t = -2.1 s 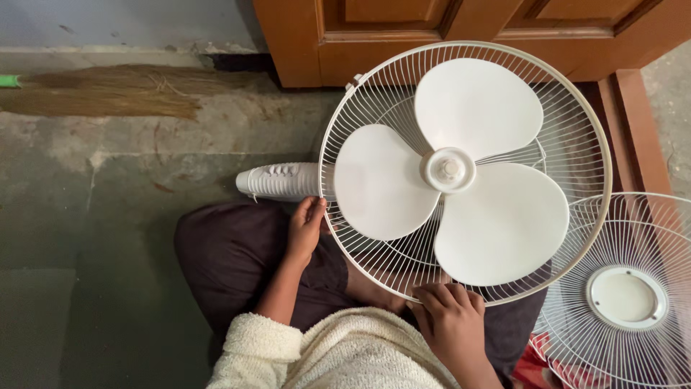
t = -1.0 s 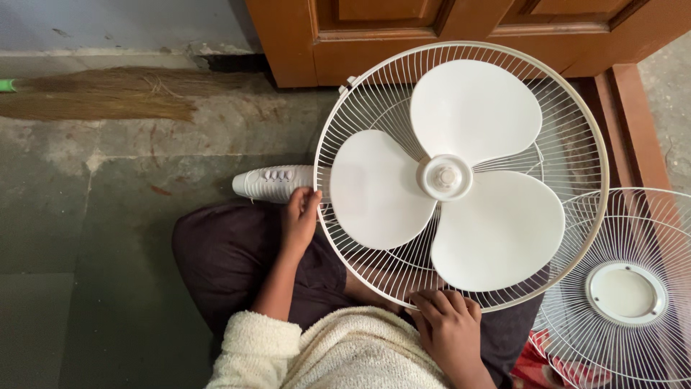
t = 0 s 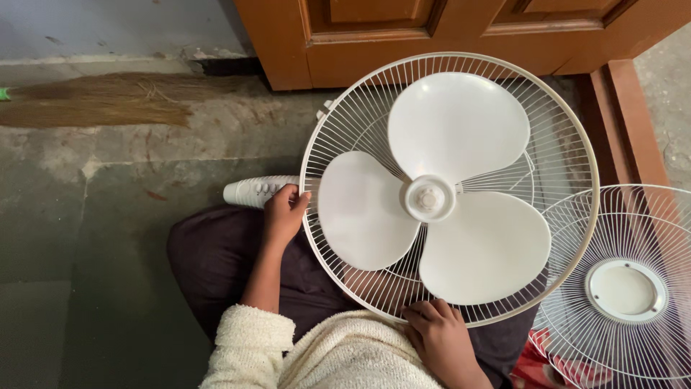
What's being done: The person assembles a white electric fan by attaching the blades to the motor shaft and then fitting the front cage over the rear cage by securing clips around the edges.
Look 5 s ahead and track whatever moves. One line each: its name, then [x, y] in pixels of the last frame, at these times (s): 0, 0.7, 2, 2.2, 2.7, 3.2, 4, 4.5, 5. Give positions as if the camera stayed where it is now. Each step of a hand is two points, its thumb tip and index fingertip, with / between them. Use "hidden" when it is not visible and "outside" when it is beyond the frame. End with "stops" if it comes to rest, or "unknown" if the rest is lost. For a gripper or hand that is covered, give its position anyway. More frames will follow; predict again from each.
white plastic cage clamp ring: [449, 189] [448, 191] [442, 190] [440, 189] [437, 185] [433, 184] [432, 190] [437, 197] [432, 193]
white fan with blades and rear cage: [429, 199] [425, 202] [416, 203] [415, 203] [412, 199] [411, 194] [413, 198] stops
left hand: [309, 194]/[301, 196] [306, 179]/[300, 178] [309, 140]/[314, 134] [310, 141]/[314, 135] [308, 134]/[311, 127] [306, 131]/[304, 125] [304, 135]/[301, 125] [308, 140]/[310, 137] [305, 137]/[305, 131]
right hand: [407, 328]/[403, 308] [410, 339]/[401, 316] [342, 86]/[345, 90] [339, 87]/[344, 90] [343, 87]/[347, 88] [357, 81]/[360, 78] [414, 57]/[421, 53] [412, 61]/[423, 61] [413, 56]/[422, 54]

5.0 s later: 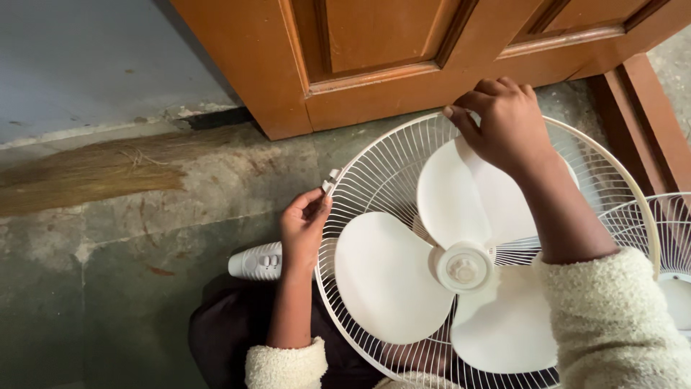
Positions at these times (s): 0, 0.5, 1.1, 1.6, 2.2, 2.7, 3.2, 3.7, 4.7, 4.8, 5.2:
white plastic cage clamp ring: [487, 257] [490, 251] [487, 255] [478, 254] [478, 261] [467, 241] [456, 233] [451, 238] [519, 247] [538, 273] outside
white fan with blades and rear cage: [464, 269] [462, 270] [470, 265] [477, 270] [475, 272] [474, 261] [469, 252] [478, 259] stops
left hand: [330, 200]/[328, 191] [326, 198]/[327, 191] [331, 209]/[324, 200] [333, 202]/[329, 193] [333, 203]/[330, 198] [314, 206]/[334, 210] [305, 215]/[326, 218] [310, 215]/[331, 211] [318, 230]/[319, 220] [327, 230]/[325, 212] [517, 318]/[514, 285]
right hand: [448, 113]/[456, 108] [379, 148]/[388, 137] [449, 126]/[455, 116] [542, 122]/[547, 114] [539, 125]/[543, 129] [643, 212]/[608, 206] [662, 242]/[591, 231] [610, 244]/[565, 239] outside outside outside

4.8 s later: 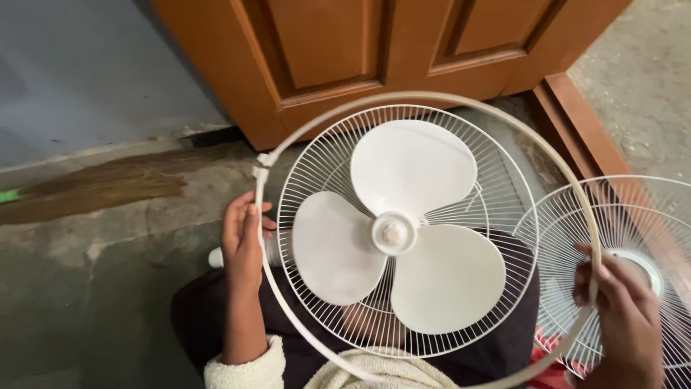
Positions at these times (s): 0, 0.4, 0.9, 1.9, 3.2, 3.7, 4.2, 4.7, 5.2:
white plastic cage clamp ring: [428, 242] [498, 276] [555, 325] [529, 167] [20, 237] [76, 221] [8, 252] [17, 246] [21, 244]
left hand: [253, 210]/[255, 197] [356, 247]/[361, 226] [414, 279]/[413, 241] [348, 355]/[259, 253] [239, 377]/[231, 371] [269, 356]/[246, 346] [261, 331]/[261, 315] [267, 330]/[262, 320] [276, 326]/[262, 316]
right hand: [601, 269]/[581, 252] [590, 276]/[607, 259] [487, 233]/[501, 211] [333, 354]/[291, 359] outside/[298, 375] [280, 357]/[286, 346] [298, 334]/[304, 313] [296, 318]/[292, 306] [294, 315]/[293, 303]

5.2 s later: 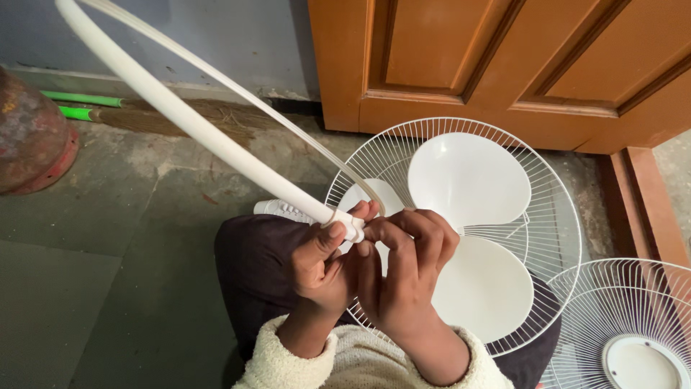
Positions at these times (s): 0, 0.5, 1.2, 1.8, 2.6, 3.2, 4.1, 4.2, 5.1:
white plastic cage clamp ring: [216, 108] [211, 114] [209, 112] [210, 114] [207, 125] [211, 121] [262, 96] [231, 94] [231, 114]
left hand: [347, 244]/[343, 230] [352, 241]/[342, 225] [370, 239]/[340, 223] [372, 236]/[341, 219] [363, 220]/[339, 207] [368, 220]/[345, 206] [363, 209]/[352, 194] stops
right hand: [368, 238]/[375, 224] [367, 236]/[379, 226] [367, 236]/[377, 222] [367, 232]/[377, 218] [363, 222]/[378, 215] [371, 224]/[377, 216] [361, 219]/[372, 210] stops

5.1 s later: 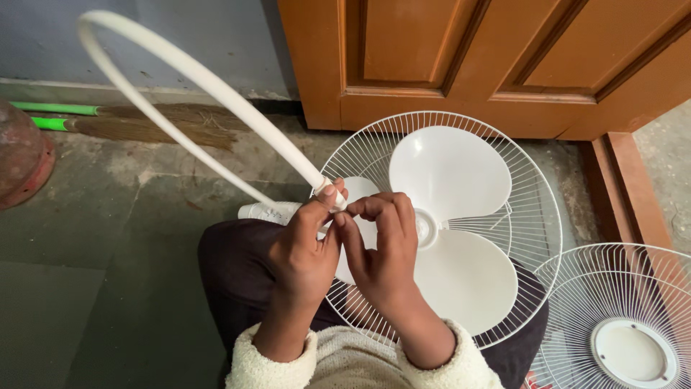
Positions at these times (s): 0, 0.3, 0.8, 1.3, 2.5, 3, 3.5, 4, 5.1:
white plastic cage clamp ring: [205, 117] [195, 129] [204, 117] [214, 110] [217, 114] [356, 123] [448, 245] [449, 236] [436, 233]
left hand: [342, 208]/[331, 191] [345, 209]/[333, 193] [343, 210]/[330, 191] [346, 210]/[332, 192] [353, 210]/[348, 190] [401, 316]/[413, 312] [411, 371]/[432, 353] [335, 234]/[322, 215] [318, 225]/[317, 216]
right hand: [342, 215]/[356, 209] [347, 216]/[353, 210] [345, 214]/[356, 209] [347, 218]/[348, 214] [360, 218]/[365, 208] [500, 230]/[479, 193] [578, 299]/[583, 277] [577, 288]/[583, 271] [565, 265]/[575, 250]

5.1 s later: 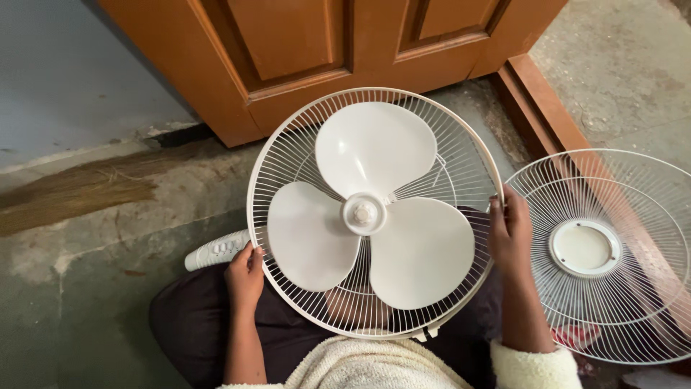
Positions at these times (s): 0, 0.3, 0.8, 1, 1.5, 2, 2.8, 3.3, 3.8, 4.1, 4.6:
right hand: [493, 201]/[498, 185] [460, 133]/[466, 112] [348, 97]/[346, 94] [353, 95]/[351, 91] [362, 96]/[359, 91] [368, 98]/[365, 91] [387, 97]/[390, 96] [387, 100]/[389, 96] [428, 106]/[429, 107] [429, 104]/[427, 110] [437, 118]/[432, 105]

